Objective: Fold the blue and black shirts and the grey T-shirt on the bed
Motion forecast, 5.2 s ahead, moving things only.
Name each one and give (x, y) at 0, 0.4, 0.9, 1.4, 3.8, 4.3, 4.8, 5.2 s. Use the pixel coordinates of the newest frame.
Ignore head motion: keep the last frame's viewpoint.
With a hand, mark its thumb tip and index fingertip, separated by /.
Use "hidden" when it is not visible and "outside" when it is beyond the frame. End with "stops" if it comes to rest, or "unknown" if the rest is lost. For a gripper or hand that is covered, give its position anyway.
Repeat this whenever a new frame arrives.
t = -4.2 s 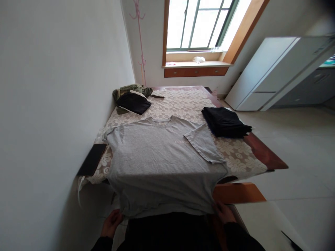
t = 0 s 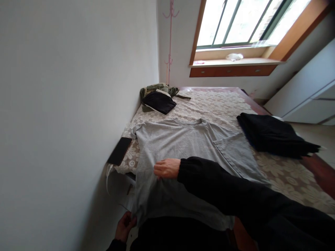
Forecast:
grey T-shirt: (183, 166) (186, 165) (185, 167) (187, 166) (188, 165) (186, 165) (183, 164) (189, 162)
left hand: (136, 217)/(132, 222) (136, 219)/(131, 224) (141, 226)/(134, 230) (142, 223)/(134, 227) (137, 140)/(134, 138) (137, 131)/(134, 130) (138, 127)/(136, 127) (146, 124)/(143, 126)
right hand: (155, 180)/(157, 175) (165, 177)/(167, 173) (141, 169)/(142, 170) (152, 167)/(153, 167) unknown

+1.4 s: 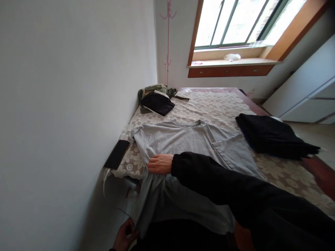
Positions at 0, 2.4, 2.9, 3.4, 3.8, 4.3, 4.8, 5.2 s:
grey T-shirt: (186, 169) (191, 167) (189, 166) (186, 165) (196, 161) (197, 163) (193, 156) (193, 151)
left hand: (141, 231)/(132, 234) (135, 144)/(132, 141) (135, 134)/(131, 133) (136, 129)/(134, 130) (144, 126)/(142, 128) (147, 126)/(146, 125) (172, 118)/(171, 119) (172, 116)/(170, 116)

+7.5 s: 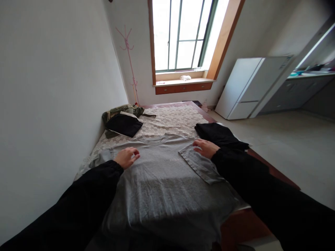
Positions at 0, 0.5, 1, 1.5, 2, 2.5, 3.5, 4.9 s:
grey T-shirt: (161, 181) (161, 181) (156, 172) (155, 174) (155, 176) (150, 178) (151, 180) (163, 181)
left hand: (139, 156)/(138, 156) (194, 147)/(196, 143) (205, 142)/(199, 142) (200, 139)/(198, 142) (200, 140)/(197, 137) (197, 153)/(196, 147) (217, 189)/(223, 180) (91, 165)/(88, 166)
right hand: (193, 149)/(191, 146) (188, 169)/(189, 154) (207, 181)/(205, 172) (220, 187)/(217, 187) (224, 191)/(228, 193) (227, 189)/(226, 184) (231, 197)/(228, 180) (119, 167)/(119, 168)

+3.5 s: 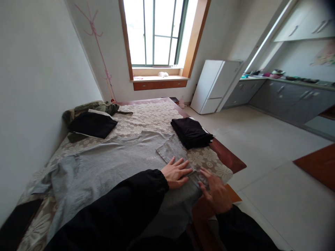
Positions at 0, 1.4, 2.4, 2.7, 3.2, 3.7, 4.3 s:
grey T-shirt: (125, 183) (140, 180) stops
left hand: (188, 178)/(193, 170) (42, 180)/(37, 183) (77, 171)/(74, 162) (75, 196)/(69, 179) (60, 213)/(59, 202) (48, 220)/(55, 213) (44, 221)/(50, 212)
right hand: (199, 183)/(196, 169) (84, 176)/(86, 176) (86, 160)/(84, 156) (93, 167)/(86, 163) (95, 167)/(85, 162) (70, 210)/(71, 206) (67, 212)/(63, 206)

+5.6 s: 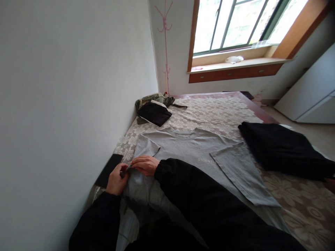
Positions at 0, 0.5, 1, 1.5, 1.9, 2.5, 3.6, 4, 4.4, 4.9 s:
left hand: (129, 171)/(128, 168) (128, 172)/(130, 171) (128, 175)/(134, 174) (128, 173)/(133, 174) (142, 136)/(144, 135) (146, 136)/(142, 135) (138, 176)/(142, 173) (141, 181)/(141, 178) (148, 153)/(151, 144) (148, 143)/(150, 137)
right hand: (134, 170)/(130, 169) (138, 169)/(134, 169) (141, 171)/(137, 169) (154, 157)/(147, 145) (156, 145)/(156, 141) (158, 150)/(157, 146) (159, 147)/(162, 151) (160, 147)/(162, 145) (149, 152)/(145, 142) (150, 154)/(149, 143)

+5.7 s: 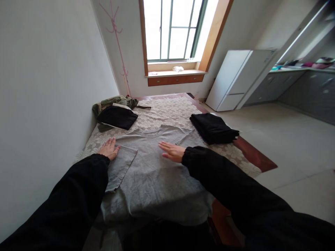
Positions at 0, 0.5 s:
left hand: (120, 146)/(117, 138) (143, 150)/(142, 140)
right hand: (163, 154)/(159, 145) (186, 137)/(186, 131)

